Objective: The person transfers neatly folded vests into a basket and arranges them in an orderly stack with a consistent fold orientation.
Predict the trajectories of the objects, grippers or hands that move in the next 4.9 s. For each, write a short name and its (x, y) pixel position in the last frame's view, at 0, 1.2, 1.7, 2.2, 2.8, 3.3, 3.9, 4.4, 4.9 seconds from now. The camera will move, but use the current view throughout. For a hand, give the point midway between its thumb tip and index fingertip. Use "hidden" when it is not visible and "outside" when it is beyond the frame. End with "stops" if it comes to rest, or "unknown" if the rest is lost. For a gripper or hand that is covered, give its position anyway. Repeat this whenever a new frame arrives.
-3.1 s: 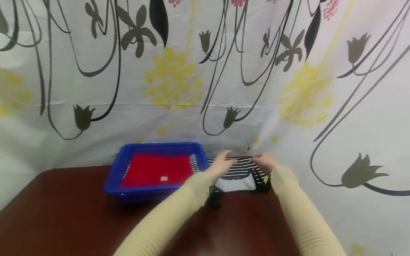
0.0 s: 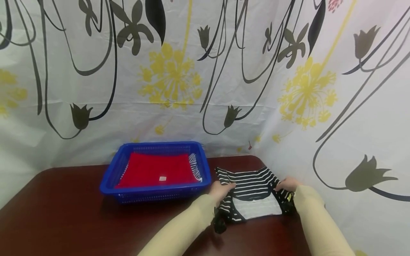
black and white striped vest: (252, 195) (256, 198) (258, 192) (265, 186) (261, 178) (252, 171) (239, 164) (228, 160) (214, 158)
left hand: (232, 184) (232, 189) (231, 183) (234, 176) (236, 169) (223, 161) (210, 154) (203, 151) (190, 150)

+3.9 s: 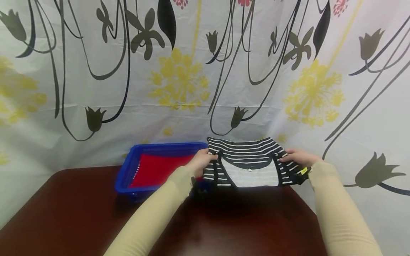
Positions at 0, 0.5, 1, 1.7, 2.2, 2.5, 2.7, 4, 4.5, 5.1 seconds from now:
black and white striped vest: (248, 163) (238, 159) (225, 157) (211, 156) (199, 157) (194, 157) (189, 157) (172, 162) stops
left hand: (220, 153) (213, 151) (200, 150) (185, 147) (174, 148) (169, 147) (163, 147) (146, 150) stops
right hand: (283, 157) (272, 153) (259, 149) (245, 147) (234, 146) (228, 147) (223, 147) (206, 151) (205, 152) (203, 154)

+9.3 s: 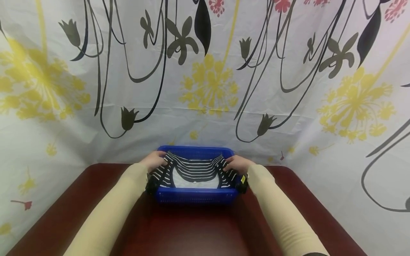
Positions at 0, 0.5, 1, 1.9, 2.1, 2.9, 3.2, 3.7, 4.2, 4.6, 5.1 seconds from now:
left hand: (169, 159) (168, 159) (168, 158) (176, 168) (177, 170) (159, 154) (140, 150) (136, 167) (138, 177) stops
right hand: (228, 166) (230, 164) (234, 163) (223, 166) (224, 167) (239, 160) (251, 162) (257, 176) (249, 176) (251, 176) unknown

